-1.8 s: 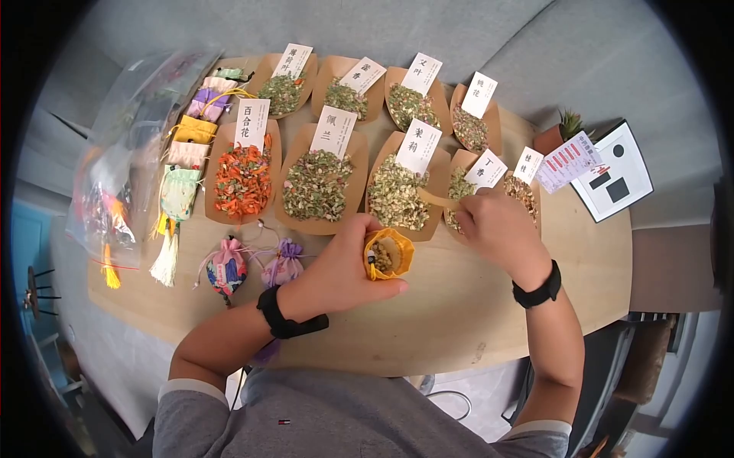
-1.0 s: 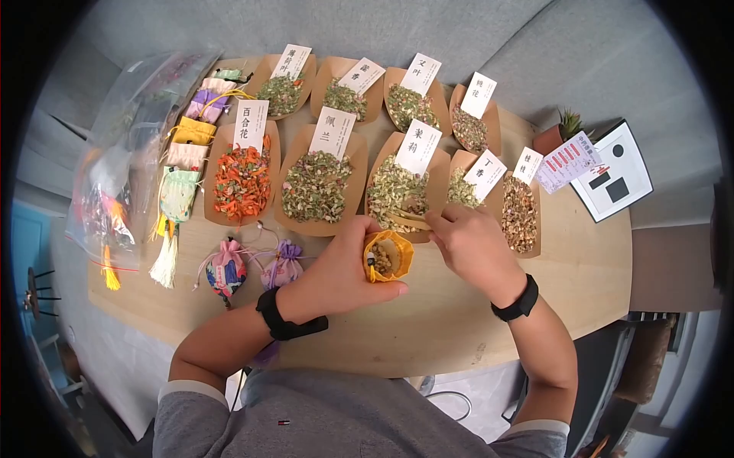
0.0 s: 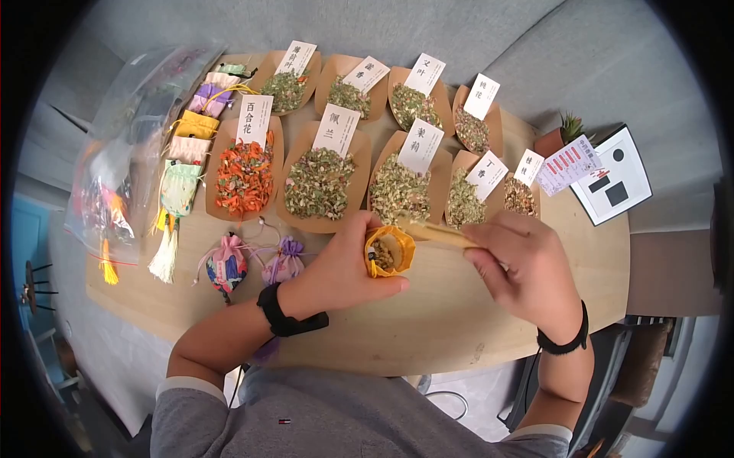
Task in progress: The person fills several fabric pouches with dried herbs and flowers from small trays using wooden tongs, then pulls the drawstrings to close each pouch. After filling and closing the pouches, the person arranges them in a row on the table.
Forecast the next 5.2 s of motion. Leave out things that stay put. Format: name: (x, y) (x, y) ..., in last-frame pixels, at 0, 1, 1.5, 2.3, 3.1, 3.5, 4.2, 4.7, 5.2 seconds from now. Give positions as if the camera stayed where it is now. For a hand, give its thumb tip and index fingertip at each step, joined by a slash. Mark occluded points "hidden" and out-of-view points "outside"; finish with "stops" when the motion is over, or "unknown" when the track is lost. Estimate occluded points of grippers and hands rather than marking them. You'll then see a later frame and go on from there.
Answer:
wooden tongs: (445, 235) (436, 216) (421, 228) (428, 215) (425, 253) (442, 200) (418, 213) (431, 208) (434, 251)
right hand: (475, 254)/(476, 237) (457, 229)/(464, 228) (440, 244)/(443, 230) (452, 232)/(452, 226) (455, 278)/(460, 262) (463, 213)/(470, 215) (436, 232)/(439, 219) (454, 225)/(458, 221) (476, 266)/(482, 252)

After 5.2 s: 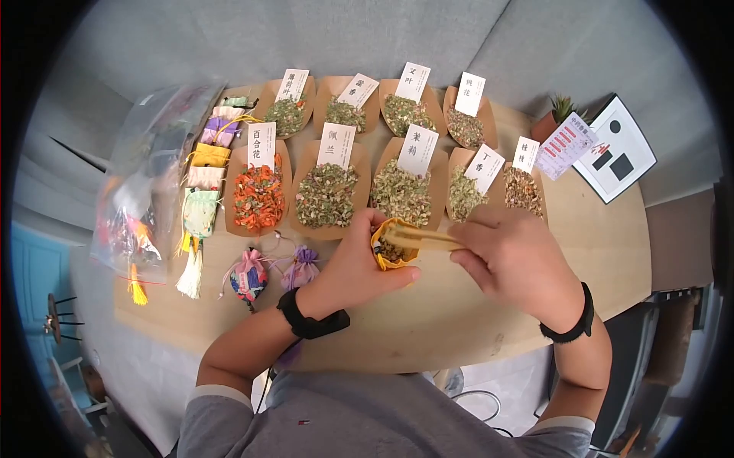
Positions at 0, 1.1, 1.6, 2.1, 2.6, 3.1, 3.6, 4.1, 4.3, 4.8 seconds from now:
wooden tongs: (427, 238) (426, 222) (445, 253) (461, 252) (473, 259) (476, 261) (497, 291) (486, 287) (380, 292) (369, 251)
yellow drawstring pouch: (395, 245) (381, 241) (406, 279) (404, 289) (385, 279) (392, 290) (380, 332) (356, 335) (358, 317) (350, 276)
left hand: (414, 275)/(388, 223) (408, 267)/(377, 213) (381, 296)/(386, 251) (360, 297)/(370, 279) (335, 280)/(342, 278) (307, 280)/(318, 304) (300, 326)/(294, 342) (370, 360)/(369, 311) (370, 334)/(360, 292) (307, 328)/(304, 285)
right hand: (469, 248)/(472, 234) (409, 274)/(423, 230) (433, 282)/(424, 253) (429, 281)/(430, 266) (437, 283)/(440, 286) (466, 268)/(461, 278) (470, 323)/(471, 324) (436, 310)/(433, 294) (375, 316)/(374, 282) (371, 273)/(373, 242)

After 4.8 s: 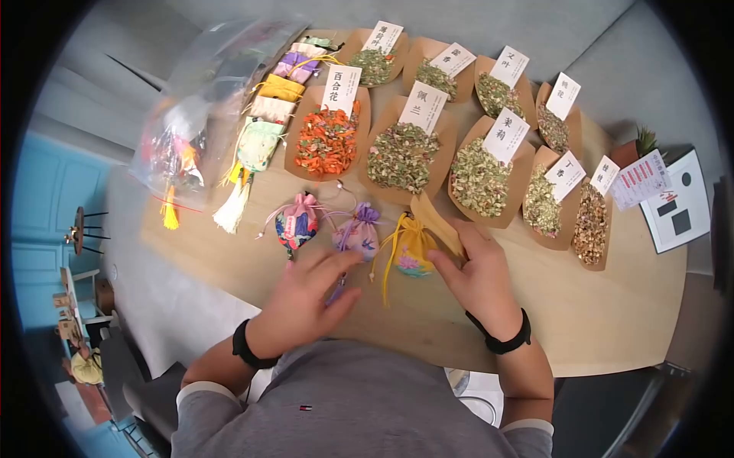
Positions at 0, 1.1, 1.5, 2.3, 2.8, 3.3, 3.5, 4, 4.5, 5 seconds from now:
wooden tongs: (439, 227) (449, 240) (452, 237) (505, 206) (552, 247) (518, 317) (586, 236) (580, 215) (490, 160) (489, 182)
light green drawstring pouch: (257, 144) (260, 143) (251, 154) (438, 230) (471, 263) (461, 311) (502, 297) (526, 280) (520, 266) (522, 267)
left hand: (349, 293)/(360, 246) (244, 140)/(249, 110) (231, 145)/(229, 140) (393, 271)/(425, 251) (445, 340)/(482, 270) (472, 344)/(486, 274) (507, 334)/(517, 271) (533, 316)/(538, 258) (524, 298)/(524, 242) (524, 296)/(525, 242)
right hand: (435, 251)/(446, 218) (443, 267)/(452, 233) (445, 268)/(451, 233) (477, 249)/(489, 242) (501, 287)/(514, 285) (493, 344)/(504, 335) (582, 265)/(586, 256) (590, 237)/(594, 226) (525, 177)/(518, 170) (515, 185)/(509, 182)

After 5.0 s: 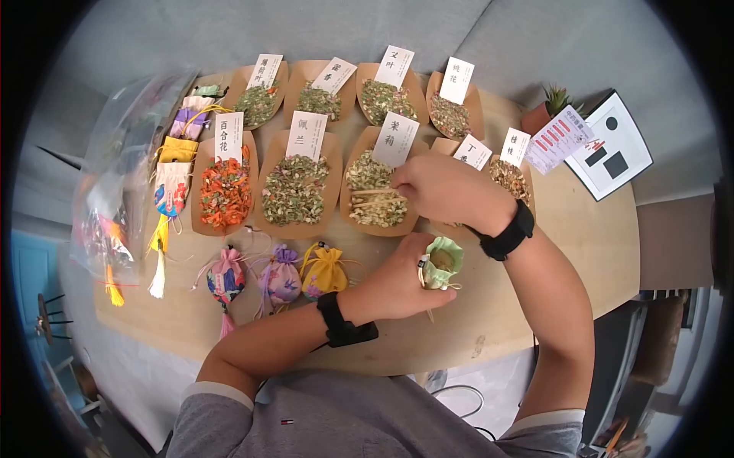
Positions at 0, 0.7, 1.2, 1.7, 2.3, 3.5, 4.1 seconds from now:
wooden tongs: (381, 194) (472, 185) (474, 199) (466, 210) (494, 203) (501, 208) (468, 221)
light green drawstring pouch: (442, 263) (440, 264) (441, 259) (442, 256) stops
left hand: (448, 293)/(435, 240) (452, 295)/(446, 252) (454, 291)/(449, 244) (458, 290)/(448, 241) (460, 279)/(447, 229) stops
right hand: (407, 189)/(403, 187) (498, 192)/(497, 191) (497, 211)/(498, 203) (494, 226)/(484, 213) (515, 218)/(515, 211) (528, 219)/(530, 222) (494, 233)/(495, 231)

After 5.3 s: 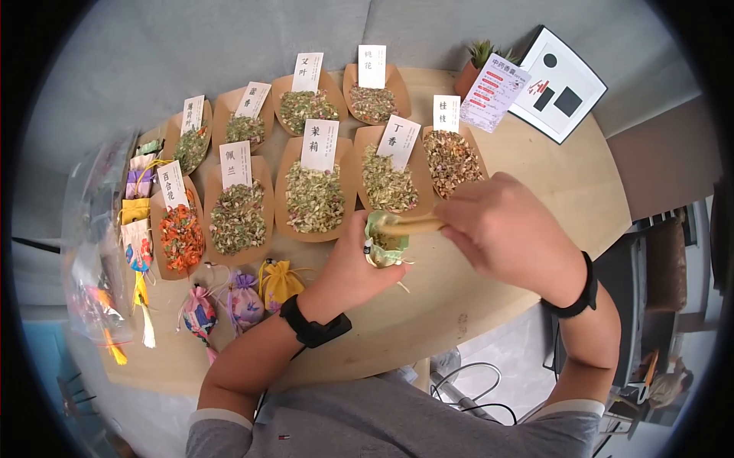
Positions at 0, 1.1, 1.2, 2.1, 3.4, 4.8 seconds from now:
wooden tongs: (417, 224) (423, 237) (422, 238) (427, 199) (423, 194) (402, 199)
right hand: (453, 229)/(459, 223) (454, 254)/(452, 249) (452, 251)/(452, 247) (452, 203)/(458, 209) (450, 206)/(456, 200) (423, 205)/(426, 204)

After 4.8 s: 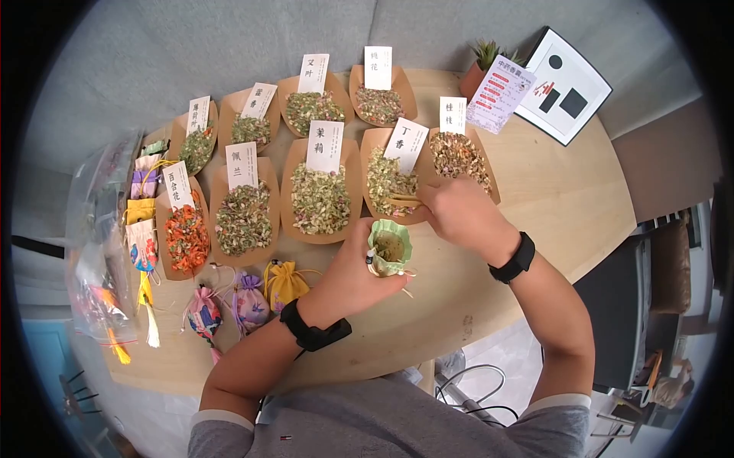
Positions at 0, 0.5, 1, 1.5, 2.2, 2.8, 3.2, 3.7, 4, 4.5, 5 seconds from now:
wooden tongs: (408, 202) (423, 189) (426, 233) (402, 177) (407, 190) (425, 231) (437, 189) (410, 204) (409, 204) (419, 190) (414, 245)
right hand: (430, 208)/(432, 206) (446, 200)/(447, 193) (461, 241)/(462, 233) (424, 178)/(427, 177) (429, 199)/(429, 192) (459, 234)/(453, 220) (458, 193)/(465, 196) (436, 209)/(443, 207) (431, 211)/(436, 206) (442, 200)/(446, 195) (450, 255)/(455, 245)

